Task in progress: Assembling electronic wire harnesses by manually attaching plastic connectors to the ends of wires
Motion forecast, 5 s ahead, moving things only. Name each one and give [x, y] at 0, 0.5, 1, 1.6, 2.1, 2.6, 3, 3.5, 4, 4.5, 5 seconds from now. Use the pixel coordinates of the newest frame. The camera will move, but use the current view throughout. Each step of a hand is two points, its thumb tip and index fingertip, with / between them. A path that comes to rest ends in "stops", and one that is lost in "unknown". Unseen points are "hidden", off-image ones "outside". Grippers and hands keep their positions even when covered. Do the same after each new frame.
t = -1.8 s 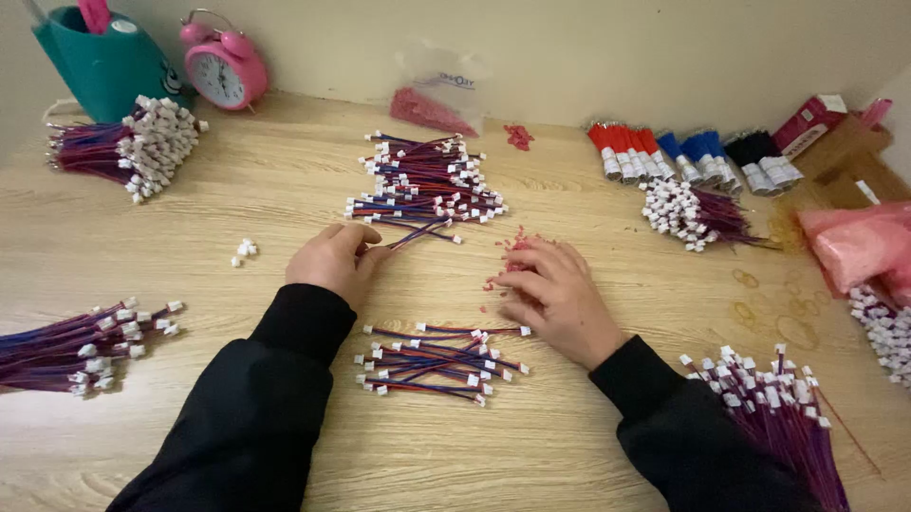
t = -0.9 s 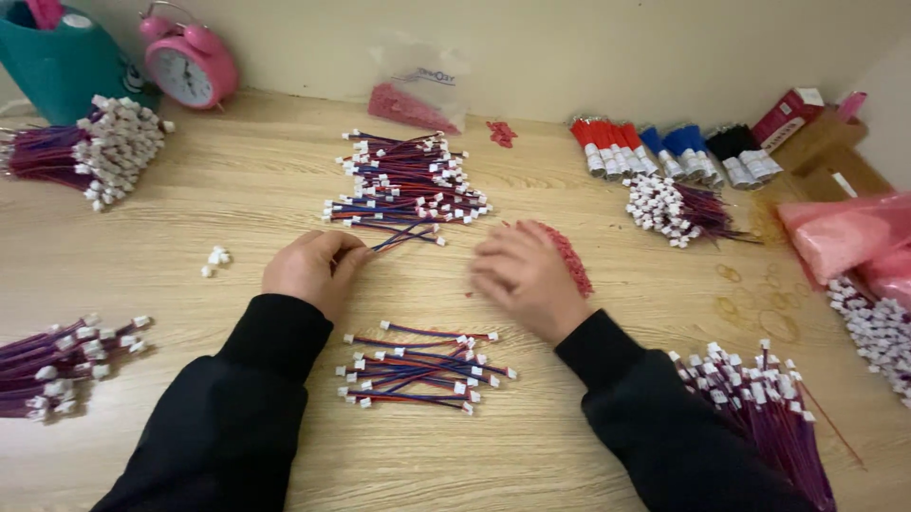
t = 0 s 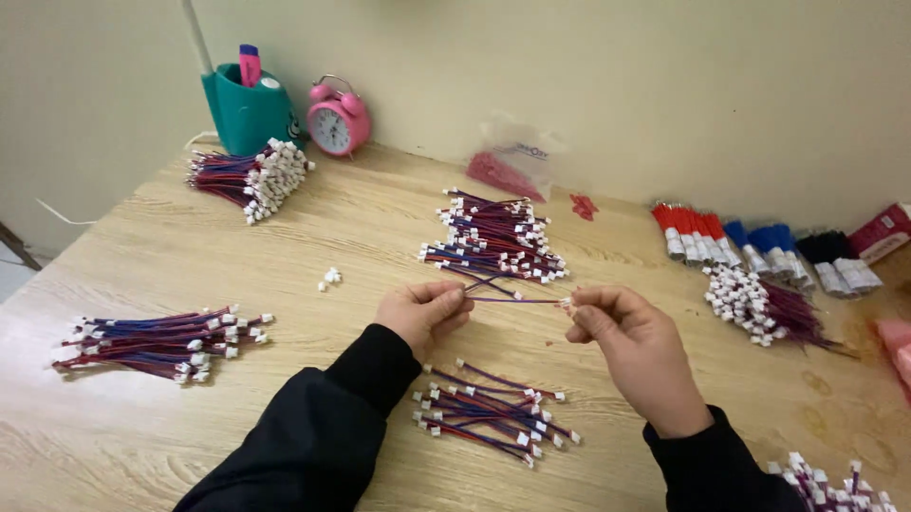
red and blue wire with white connectors: [512, 300] [482, 293] [490, 304] [489, 308] [490, 311] [491, 314] hidden hidden hidden hidden hidden
red and blue wire with white connectors: [484, 282] [484, 282] [484, 282] [484, 282] [484, 282] [484, 282] [484, 282] [480, 287] [472, 278] [493, 303] [512, 311]
left hand: [458, 295]/[459, 290] [468, 295]/[465, 280] [480, 306]/[472, 284] [482, 309]/[478, 283] [480, 313]/[478, 278] [469, 308]/[473, 272] [446, 319]/[440, 287] [453, 305]/[449, 295] [460, 292]/[456, 281] [481, 304]/[477, 284] [487, 311]/[485, 287]
right hand: [579, 311]/[572, 303] [490, 307]/[488, 288] [484, 309]/[481, 305] [480, 313]/[478, 308] [490, 322]/[483, 312] [494, 323]/[481, 313] [566, 327]/[565, 319] [545, 343]/[550, 341] [528, 315]/[521, 301] [498, 314]/[494, 305] [493, 314]/[497, 305]

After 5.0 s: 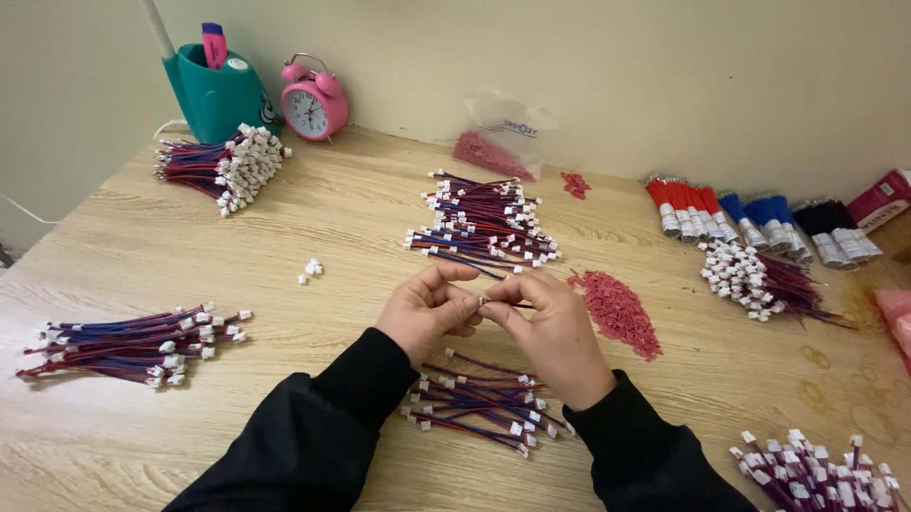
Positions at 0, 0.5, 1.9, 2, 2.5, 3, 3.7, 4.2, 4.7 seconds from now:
red and blue wire with white connectors: [473, 266] [473, 266] [474, 276] [475, 279] [481, 280] [485, 283] [485, 295] [489, 300] [489, 305]
left hand: [477, 300]/[474, 276] [473, 297]/[471, 268] [429, 268]/[427, 262] [433, 275]/[430, 267] [438, 286]/[439, 281] [448, 290]/[454, 282] [466, 294]/[462, 272] [476, 301]/[471, 278] [471, 302]/[470, 278]
right hand: [481, 304]/[485, 295] [487, 301]/[477, 296] [570, 293]/[563, 289] [564, 294]/[558, 288] [548, 293]/[553, 292] [561, 259]/[560, 250] [492, 299]/[486, 285] [481, 306]/[478, 299] [470, 308]/[469, 301]

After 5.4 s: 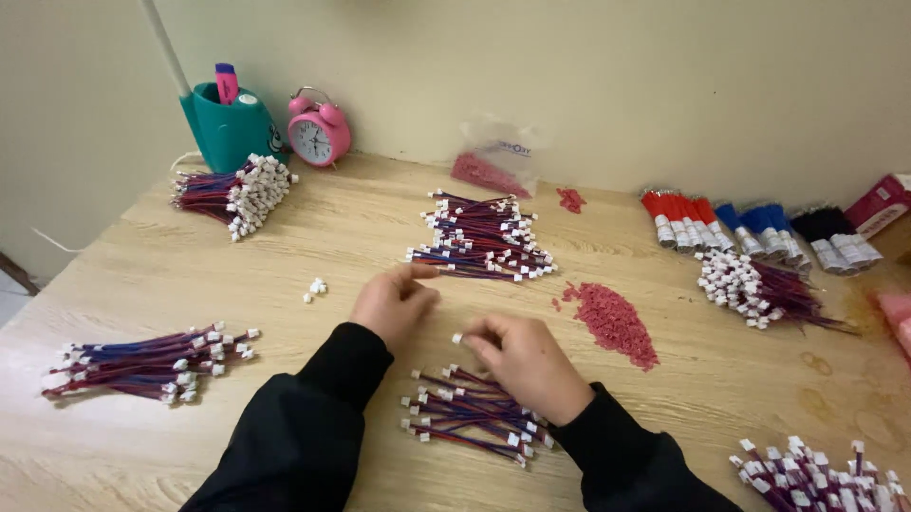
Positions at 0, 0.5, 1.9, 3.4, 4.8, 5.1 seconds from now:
red and blue wire with white connectors: [453, 274] [476, 286] [472, 301] [471, 312] [474, 319] [472, 333]
left hand: [437, 301]/[441, 277] [437, 283]/[441, 281] [438, 307]/[444, 301] [458, 307]/[456, 297] [470, 315]/[469, 291] [439, 301]/[443, 286]
right hand: [469, 345]/[461, 336] [575, 302]/[564, 298] [550, 320]/[549, 315] [479, 315]/[471, 305] [471, 324]/[464, 317] [469, 332]/[458, 326]

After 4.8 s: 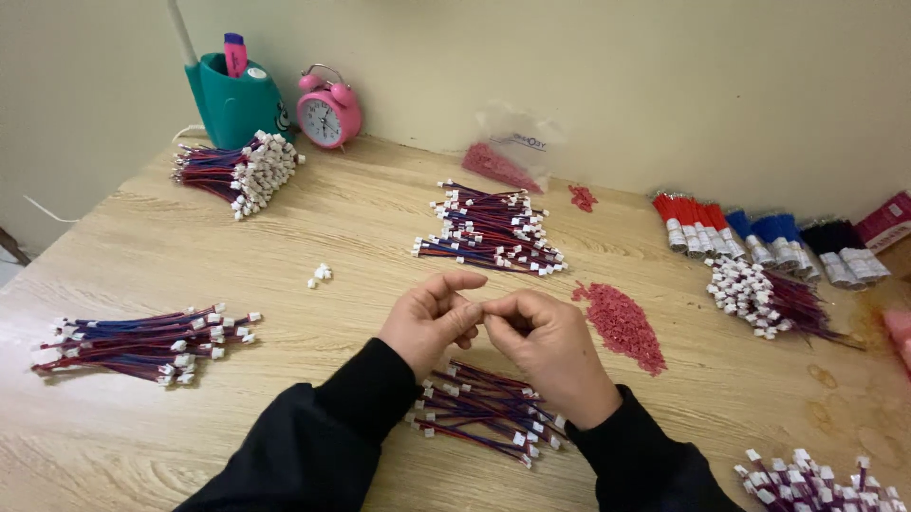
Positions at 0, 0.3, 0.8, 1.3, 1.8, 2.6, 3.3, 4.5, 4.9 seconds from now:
red and blue wire with white connectors: hidden hidden [493, 267] [491, 280] [484, 298] [487, 312] stops
left hand: [483, 307]/[482, 282] [450, 291]/[454, 276] [460, 266]/[466, 256] [458, 281]/[455, 280] [455, 291]/[461, 293] [482, 309]/[483, 292] [479, 310]/[480, 317] [482, 311]/[483, 320] [475, 307]/[474, 313]
right hand: [486, 317]/[480, 309] [483, 324]/[471, 318] [584, 308]/[570, 301] [553, 315]/[559, 317] [519, 311]/[508, 295] [483, 324]/[479, 314] [486, 321]/[487, 317] [495, 323]/[489, 318] [491, 322]/[483, 310]

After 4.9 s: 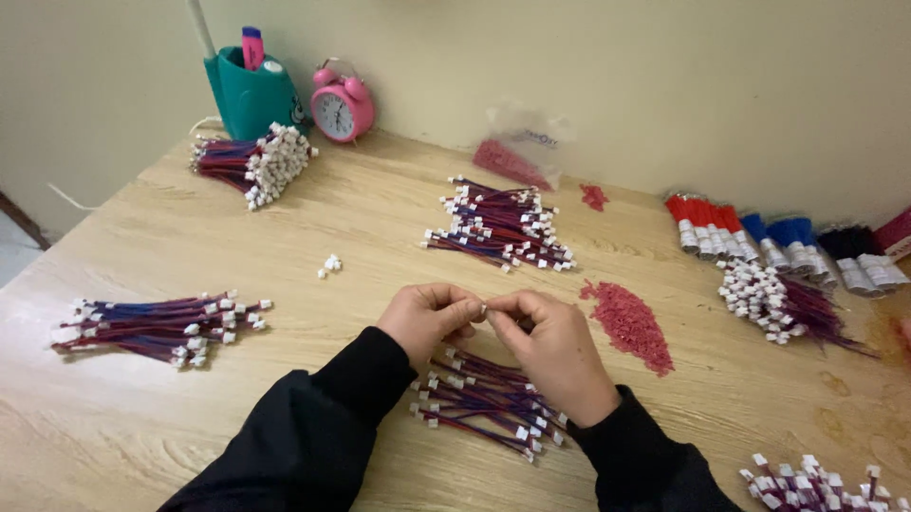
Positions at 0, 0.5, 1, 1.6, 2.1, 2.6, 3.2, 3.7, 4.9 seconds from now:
red and blue wire with white connectors: [490, 310] [499, 302] [234, 228] [396, 267] [495, 293] [497, 295] [500, 299] [497, 302] [472, 293]
left hand: [480, 302]/[479, 307] [487, 290]/[485, 304] [142, 214]/[152, 224] [338, 227]/[335, 254] [457, 285]/[461, 278] stops
right hand: [495, 316]/[487, 304] [511, 311]/[514, 295] [597, 322]/[591, 312] [646, 357]/[629, 323] [587, 315]/[579, 306] [573, 320]/[573, 311] [577, 322]/[577, 313] [572, 311]/[584, 313] [474, 299]/[475, 285]

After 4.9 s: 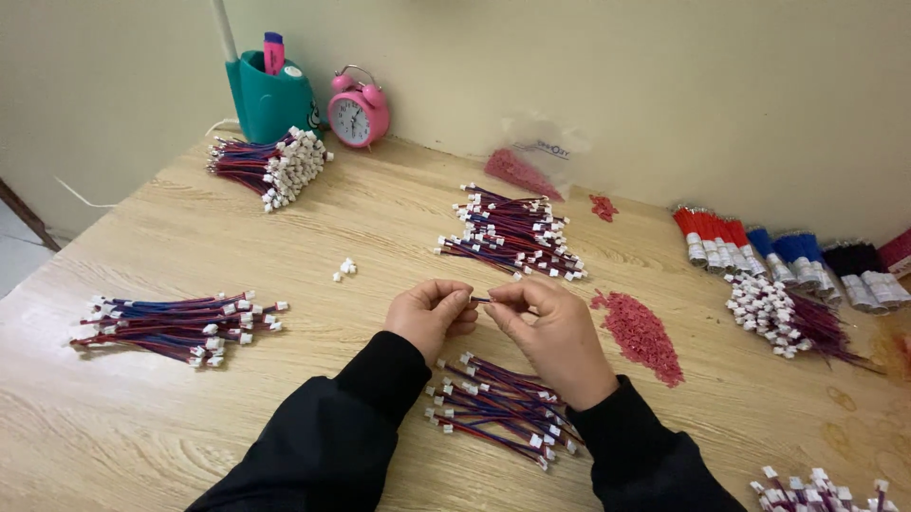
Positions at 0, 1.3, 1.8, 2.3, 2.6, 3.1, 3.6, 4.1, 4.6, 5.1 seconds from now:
red and blue wire with white connectors: hidden hidden hidden [481, 258] [488, 262] [486, 271] [499, 283] [515, 295] [515, 307] [519, 303]
red and blue wire with white connectors: hidden hidden hidden hidden hidden [495, 274] [489, 279] [476, 275] stops
left hand: [464, 295]/[468, 290] [478, 300]/[472, 280] [485, 310]/[484, 287] [447, 249]/[444, 224] [451, 257]/[451, 245] [462, 283]/[460, 271] [468, 282]/[469, 273] [491, 299]/[493, 284] [499, 303]/[500, 290] [507, 303]/[500, 287]
right hand: [488, 306]/[489, 293] [485, 306]/[483, 298] [490, 314]/[484, 307] [615, 293]/[609, 286] [612, 317]/[591, 305] [596, 318]/[593, 311] [588, 306]/[591, 313] [534, 306]/[535, 292] [526, 311]/[521, 299] [519, 310]/[516, 298]

